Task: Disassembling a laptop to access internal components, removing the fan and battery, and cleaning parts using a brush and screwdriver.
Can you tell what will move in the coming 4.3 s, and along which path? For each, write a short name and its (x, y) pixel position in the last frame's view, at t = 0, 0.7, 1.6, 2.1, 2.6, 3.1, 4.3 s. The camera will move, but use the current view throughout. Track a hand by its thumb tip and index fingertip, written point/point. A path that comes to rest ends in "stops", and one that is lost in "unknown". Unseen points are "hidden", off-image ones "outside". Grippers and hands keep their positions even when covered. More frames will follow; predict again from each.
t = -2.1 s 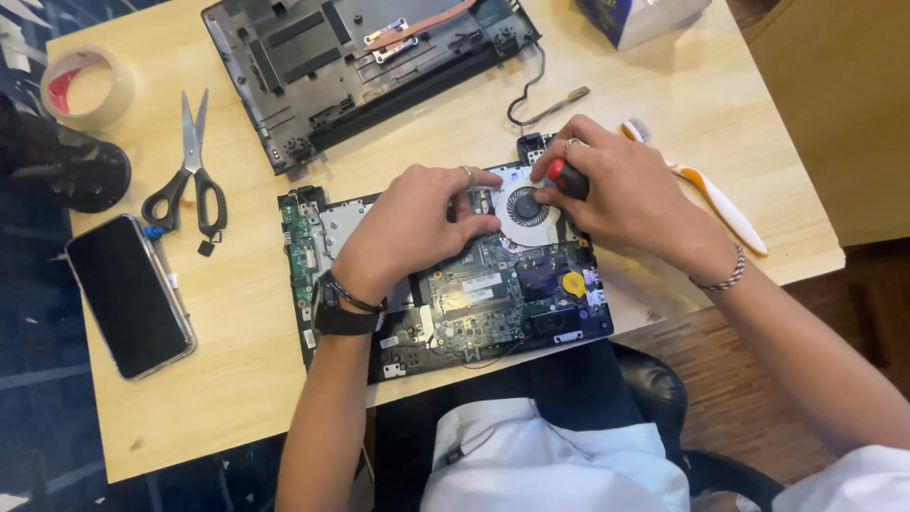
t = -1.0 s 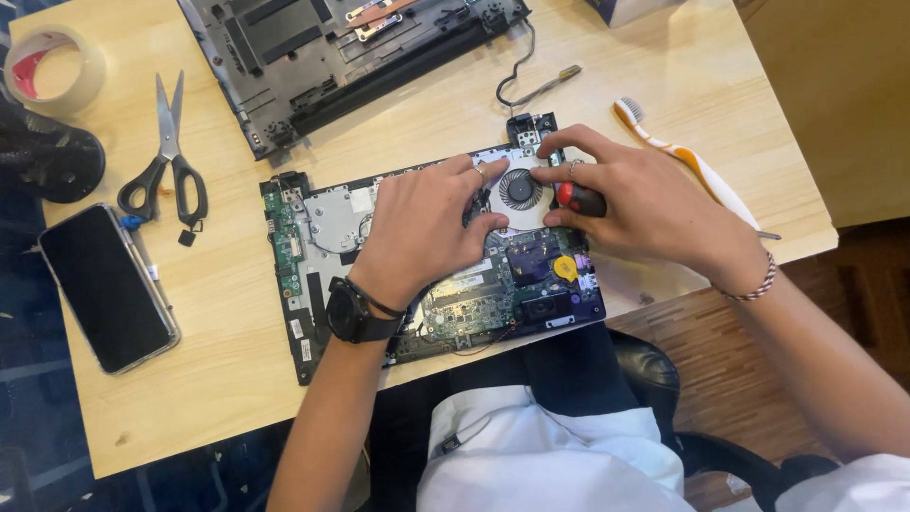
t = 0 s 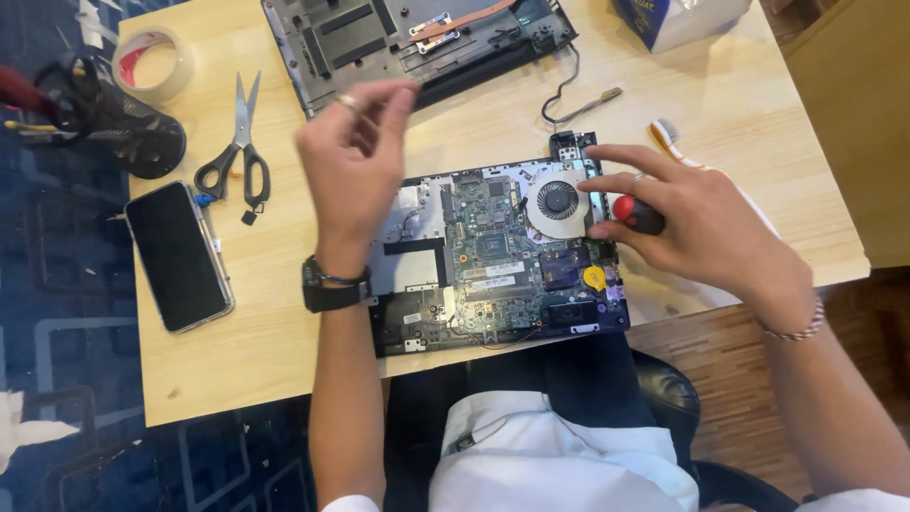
red and black screwdriver: (644, 218) (471, 28) (587, 268) (697, 221) (652, 233) (626, 237) (592, 239)
copper heat pipe heatsink: (464, 21) (437, 35) (563, 260) (569, 249) (568, 252) (546, 247) (520, 244)
left hand: (409, 98)/(417, 91) (304, 79)/(310, 80) (539, 276)/(518, 253) (511, 265)/(507, 252) (492, 263)/(493, 249) (478, 255)/(480, 246) (480, 267)/(461, 247)
right hand: (595, 236)/(582, 189) (484, 26)/(473, 23) (594, 276)/(573, 255) (646, 217)/(662, 199) (604, 232)/(631, 229) (594, 234)/(600, 202) (561, 227)/(576, 209)

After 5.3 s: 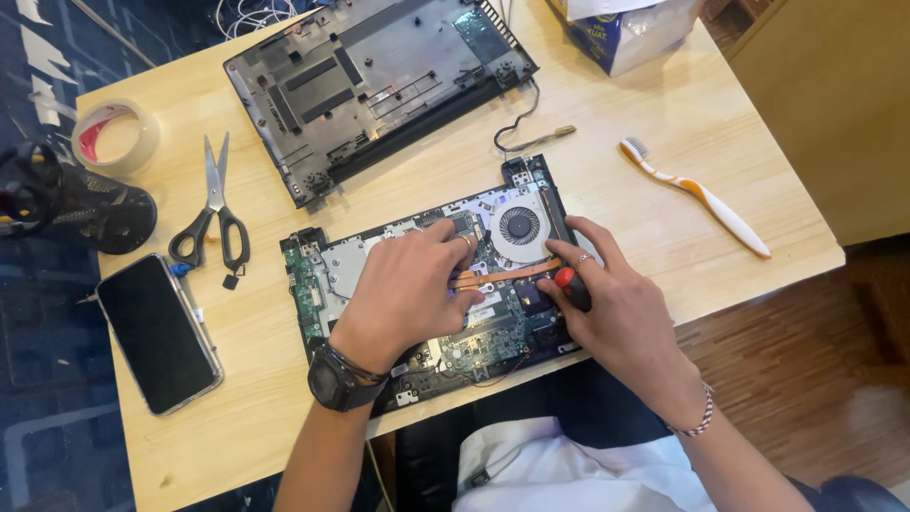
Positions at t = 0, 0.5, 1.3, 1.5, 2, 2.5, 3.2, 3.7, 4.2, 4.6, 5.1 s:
red and black screwdriver: (576, 290) (575, 289) (604, 288) (594, 295) (595, 294) (585, 293) (602, 267) (639, 199) (594, 231) (592, 235) (592, 241)
copper heat pipe heatsink: (515, 274) (513, 273) (516, 276) (517, 277) (518, 275) (516, 276) (526, 264) (529, 267) (523, 266) (537, 261) (519, 264)
left hand: (477, 298)/(456, 279) (477, 300)/(456, 277) (474, 300)/(455, 280) (475, 300)/(456, 280) (478, 303)/(464, 272) (473, 301)/(464, 271) (524, 282)/(533, 241) (512, 271)/(520, 228) (513, 258)/(496, 225) (537, 278)/(524, 231) (496, 241)/(474, 213)
right hand: (543, 286)/(551, 247) (542, 283)/(551, 246) (566, 286)/(582, 208) (566, 291)/(562, 241) (579, 294)/(555, 243) (571, 296)/(558, 239) (577, 277)/(559, 239) (590, 221)/(595, 213) (568, 245)/(557, 216) (566, 247)/(559, 217) (562, 244)/(552, 211)

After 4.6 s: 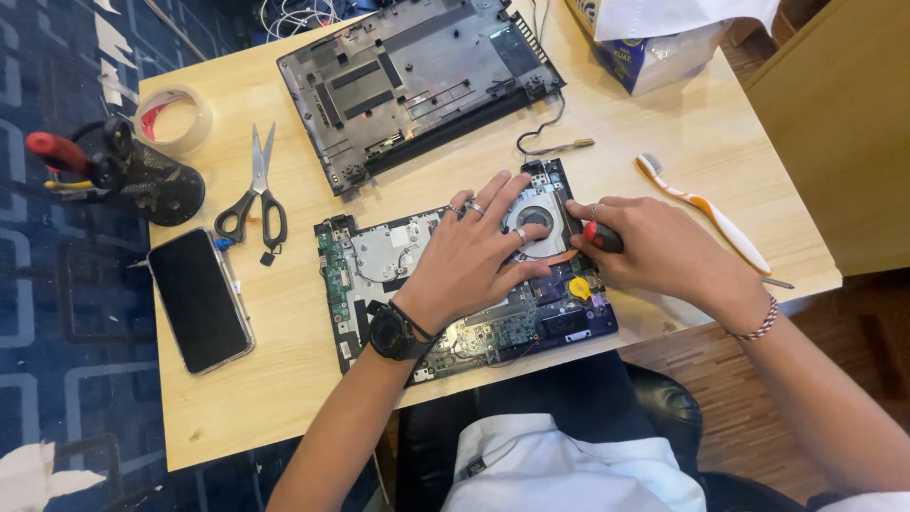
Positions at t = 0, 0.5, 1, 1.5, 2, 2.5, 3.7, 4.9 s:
red and black screwdriver: (606, 239) (605, 245) (607, 245) (610, 242) (606, 245) (618, 244) (645, 239) (655, 231)
copper heat pipe heatsink: (552, 260) (535, 263) (528, 266) stops
left hand: (552, 274)/(543, 231) (516, 239)/(497, 211) (482, 212)/(470, 200) (452, 195)/(439, 187) (452, 203)/(443, 195) (434, 185)/(441, 184) (351, 191)/(369, 192) (357, 272)/(363, 261)
right hand: (580, 249)/(575, 221) (577, 245)/(570, 215) (581, 245)/(573, 219) (578, 244)/(575, 221) (576, 244)/(571, 214) (580, 243)/(574, 212) (596, 240)/(590, 219) (606, 225)/(600, 226)

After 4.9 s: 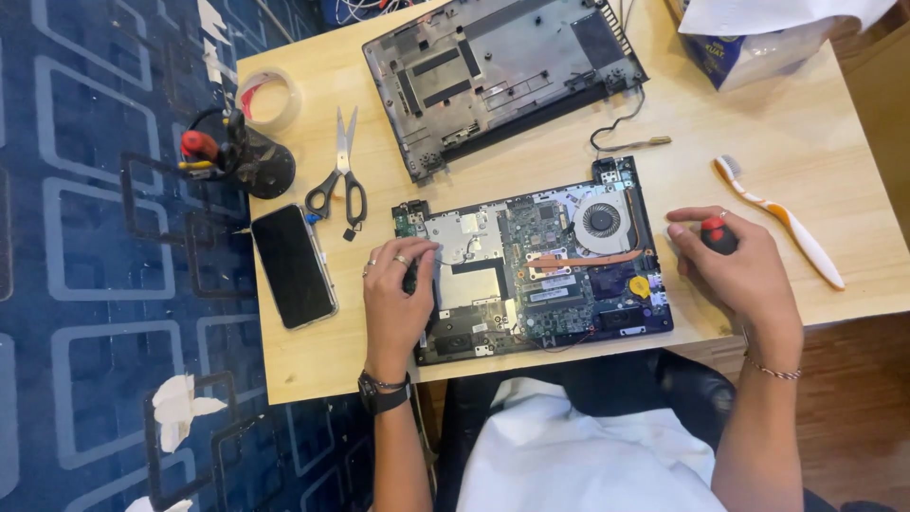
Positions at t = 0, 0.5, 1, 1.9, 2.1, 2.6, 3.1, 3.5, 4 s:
red and black screwdriver: (722, 239) (716, 244) (714, 243) (709, 238) (705, 239) (706, 235) (709, 235) (704, 222) (493, 136)
black laptop bottom cover: (502, 75) (502, 75) (502, 75) (502, 75) (495, 67) (485, 24) (492, 77) (496, 89) (516, 114)
left hand: (431, 256)/(436, 246) (476, 252)/(470, 236) (472, 245)/(469, 244) (426, 206)/(398, 168) (449, 166)/(450, 137) (395, 67)/(410, 49) (438, 167)/(438, 127) (409, 277)/(398, 251) (438, 346)/(432, 329)
right hand: (672, 229)/(666, 228) (666, 230)/(662, 227) (663, 232)/(659, 228) (656, 227)/(657, 224) (656, 230)/(653, 230) (658, 231)/(657, 232) (658, 229)/(657, 230) (652, 212)/(653, 207) (486, 143)/(473, 112)

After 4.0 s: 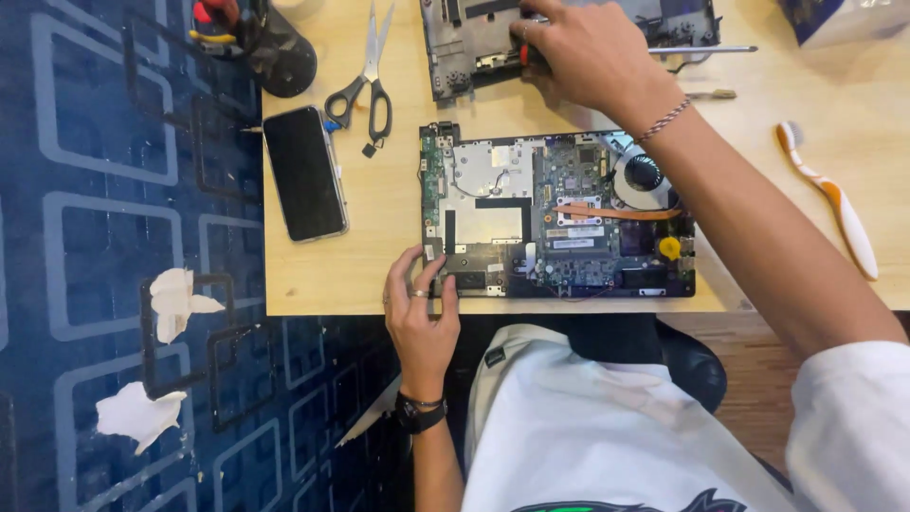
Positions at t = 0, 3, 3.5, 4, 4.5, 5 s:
red and black screwdriver: (537, 54) hidden hidden hidden (568, 120) (702, 209)
black laptop bottom cover: (569, 31) hidden hidden (836, 212) (577, 216) (565, 209)
left hand: (447, 273)/(443, 255) (455, 225)/(465, 216) (559, 267)/(549, 273) (446, 265)/(458, 261) (464, 236)/(440, 226) (458, 232)/(441, 223)

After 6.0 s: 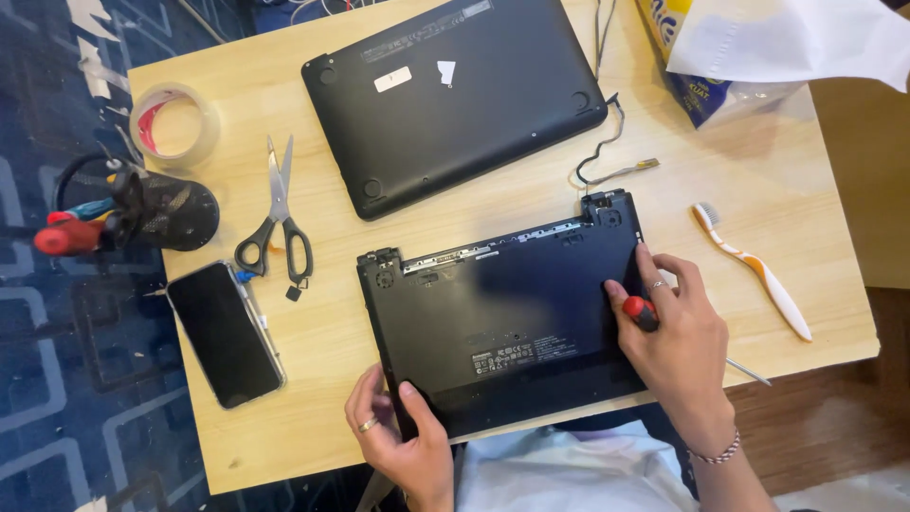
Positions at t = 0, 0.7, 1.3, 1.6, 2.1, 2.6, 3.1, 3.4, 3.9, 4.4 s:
red and black screwdriver: (643, 316) (636, 303) (639, 289) (638, 281) (648, 197) (635, 179) (627, 182) (613, 186) (619, 199) (628, 204)
black laptop bottom cover: (506, 324) (507, 322) (507, 316) (511, 314) (514, 318) (507, 317) (513, 324) (519, 320) (526, 318) (527, 319)
left hand: (400, 387)/(379, 372) (396, 381)/(351, 367) (439, 303)/(380, 261) (433, 295)/(382, 258) (453, 297)/(381, 265) (444, 296)/(379, 263) (439, 281)/(367, 246) (430, 258)/(382, 248) (431, 253)/(380, 240) (431, 252)/(380, 239)
right hand: (613, 286)/(637, 249) (607, 282)/(631, 244) (613, 267)/(631, 255) (608, 262)/(626, 240) (623, 215)/(621, 188) (606, 211)/(634, 194) (605, 212)/(641, 198) (591, 226)/(612, 192) (591, 217)/(602, 190) (596, 217)/(600, 190)

